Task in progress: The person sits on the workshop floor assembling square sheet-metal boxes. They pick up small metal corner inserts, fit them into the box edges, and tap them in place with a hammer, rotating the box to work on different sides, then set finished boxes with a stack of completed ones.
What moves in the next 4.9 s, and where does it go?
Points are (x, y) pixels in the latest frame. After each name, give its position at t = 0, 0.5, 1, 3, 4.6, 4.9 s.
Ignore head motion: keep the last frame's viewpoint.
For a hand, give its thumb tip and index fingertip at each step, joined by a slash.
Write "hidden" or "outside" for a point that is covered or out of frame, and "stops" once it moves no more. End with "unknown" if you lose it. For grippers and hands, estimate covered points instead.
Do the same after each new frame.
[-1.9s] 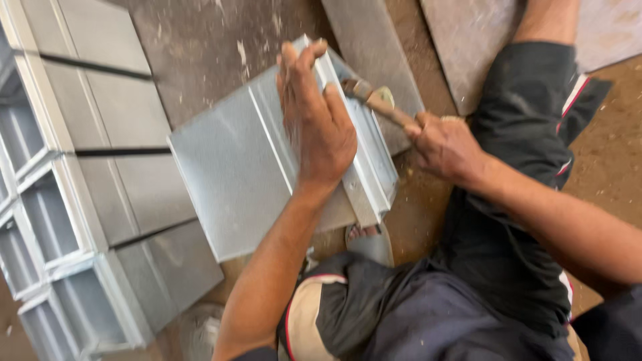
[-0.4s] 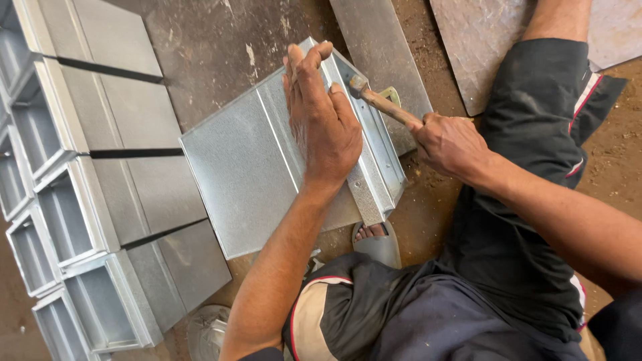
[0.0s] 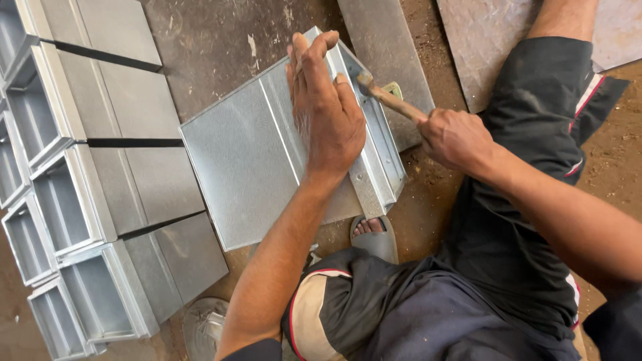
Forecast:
square sheet-metal box with brass latch: (291, 145) (294, 160) (308, 121) hidden hidden hidden
wooden-handled hammer: (398, 103) (457, 200) (430, 207) stops
square sheet-metal box: (143, 278) hidden hidden hidden (132, 270) (146, 278)
left hand: (340, 78)/(330, 36) (324, 103)/(290, 68) (290, 94)/(268, 61) (426, 148)/(430, 132) (149, 249)/(111, 263) (190, 267)/(168, 280)
right hand: (419, 127)/(433, 132) (443, 227)/(458, 243) (352, 206)/(356, 184) outside (438, 144)/(439, 143) (453, 145)/(455, 144)

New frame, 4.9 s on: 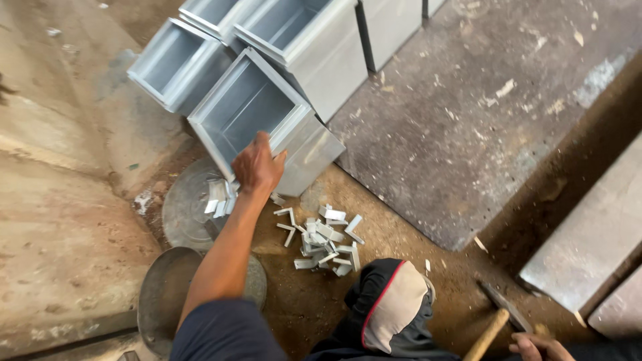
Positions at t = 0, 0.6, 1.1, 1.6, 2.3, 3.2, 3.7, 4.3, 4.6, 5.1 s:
wooden-handled hammer: (490, 334) (490, 334) (490, 334) (490, 334) (490, 334) (490, 334) (490, 334) (490, 334) (490, 334) (477, 346)
square sheet-metal box: (266, 125) (434, 142) (488, 181) (488, 165) (488, 165) (488, 165) (506, 153) (500, 183) (497, 177) (497, 176)
L-shaped metal corner insert: hidden hidden hidden hidden (481, 300) (480, 287) (512, 273) (542, 243) (549, 247) (569, 254)
left hand: (286, 153)/(266, 142) (407, 200)/(404, 177) (471, 216)/(487, 188) (358, 230)/(357, 217) (469, 277)/(481, 277) (470, 289)/(468, 296) (464, 212)/(468, 184) (514, 273)/(611, 242) (515, 246)/(595, 251) (528, 249)/(620, 249)
right hand: (521, 324)/(520, 325) (495, 343)/(495, 341) (487, 346)/(487, 345) (476, 351)/(480, 349) (519, 310)/(482, 292) (491, 302)/(483, 295) (530, 286)/(515, 276) (555, 253)/(565, 241) (551, 262)/(566, 245) (464, 329)/(462, 343)

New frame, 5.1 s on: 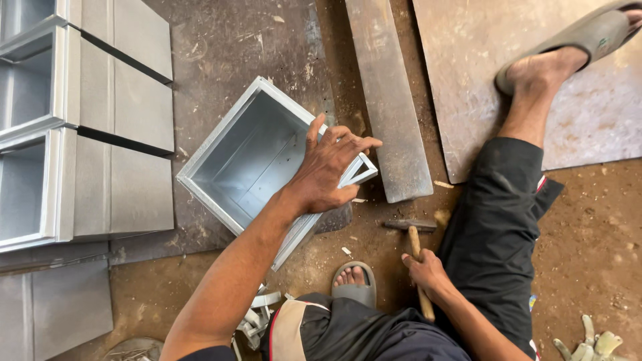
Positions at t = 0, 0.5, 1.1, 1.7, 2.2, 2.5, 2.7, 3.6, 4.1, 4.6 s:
wooden-handled hammer: (418, 259) (408, 184) (376, 178) (403, 156) (389, 160) (404, 140) (393, 155) (417, 282) stops
square sheet-metal box: (273, 170) (276, 166) (272, 167) (270, 168) (269, 171) (271, 171) (270, 171) (276, 160) (320, 141) (326, 147)
L-shaped metal corner insert: (366, 169) (369, 143) hidden hidden hidden hidden hidden hidden hidden hidden
left hand: (349, 188)/(379, 142) (358, 162)/(374, 105) (357, 153)/(371, 100) (353, 156)/(353, 87) (355, 150)/(348, 89) (355, 153)/(350, 93) (353, 152)/(349, 92) (357, 134)/(351, 82) (410, 137)/(404, 135) (418, 166)/(424, 121)
right hand: (403, 257)/(411, 266) (407, 185)/(390, 212) (385, 176)/(375, 200) (399, 152)/(394, 182) (389, 155)/(387, 183) (396, 147)/(397, 174) (393, 150)/(395, 178) (400, 200)/(413, 218) unknown

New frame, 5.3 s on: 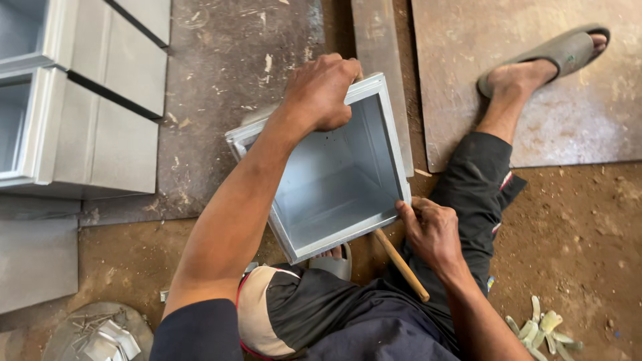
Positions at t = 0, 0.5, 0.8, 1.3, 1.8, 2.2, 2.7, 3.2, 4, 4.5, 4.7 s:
wooden-handled hammer: (394, 256) (394, 256) (394, 256) (394, 256) (402, 242) (422, 175) (417, 174) (424, 170) (426, 172) (421, 166) (412, 172)
square sheet-metal box: (321, 168) (329, 86) (348, 93) (358, 97) (356, 104) (356, 105) (356, 108) (360, 113) (361, 113) (359, 105) (359, 106)
left hand: (334, 104)/(350, 83) (373, 99)/(416, 65) (403, 103)/(433, 73) (465, 83)/(448, 81) (479, 79)/(457, 77) (481, 75)/(456, 76) stops
right hand: (401, 200)/(405, 200) (404, 156)/(399, 147) (413, 156)/(407, 149) (413, 160)/(425, 144) (399, 263)/(414, 272) (427, 187)/(425, 209) (422, 183)/(423, 204) (421, 184)/(425, 201) (423, 184)/(423, 201) (426, 182)/(425, 205) (420, 186)/(421, 205)

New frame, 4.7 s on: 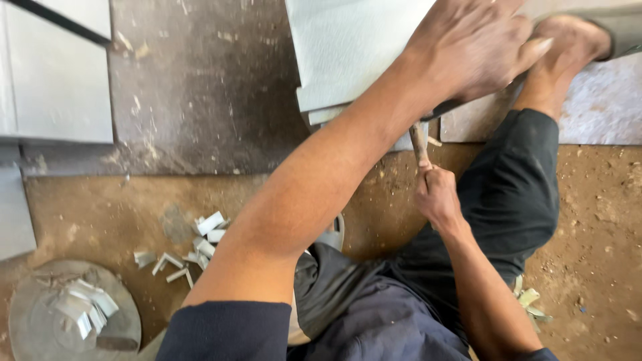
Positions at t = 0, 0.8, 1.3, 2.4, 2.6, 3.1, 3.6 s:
wooden-handled hammer: (420, 147) (426, 153) (421, 183) (381, 228) stops
square sheet-metal box: (369, 58) (370, 67) (372, 63) (362, 28) (368, 16) (404, 37) (482, 59)
left hand: (545, 41)/(508, 36) (549, 41)/(514, 30) (541, 44)/(511, 33) (328, 146)/(292, 111) (319, 130)/(288, 99) (325, 109)/(317, 69) (469, 107)/(530, 41)
right hand: (426, 164)/(422, 183) (426, 163)/(423, 185) (423, 198)/(412, 223) (456, 109)/(455, 92) (461, 101)/(462, 92) (465, 107)/(469, 95) (457, 121)/(450, 117)

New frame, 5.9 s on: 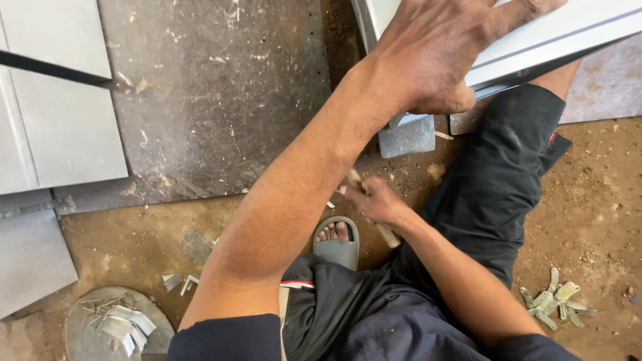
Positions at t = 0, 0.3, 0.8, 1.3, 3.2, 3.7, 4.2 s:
wooden-handled hammer: (363, 196) (366, 189) (421, 195) (437, 141) (435, 138) (434, 145) (469, 180)
square sheet-metal box: (492, 42) (491, 39) (505, 43) (511, 45) (510, 42) (507, 42) (512, 43)
left hand: (469, 86)/outside (475, 79)/outside (506, 78)/outside (538, 24)/outside (545, 25)/outside (535, 32)/outside (501, 86)/outside
right hand: (343, 191)/(356, 207) (347, 175)/(358, 192) (423, 211)/(425, 232) (441, 159)/(445, 183) (434, 164)/(438, 183) (433, 166)/(440, 184) (446, 196)/(445, 224)

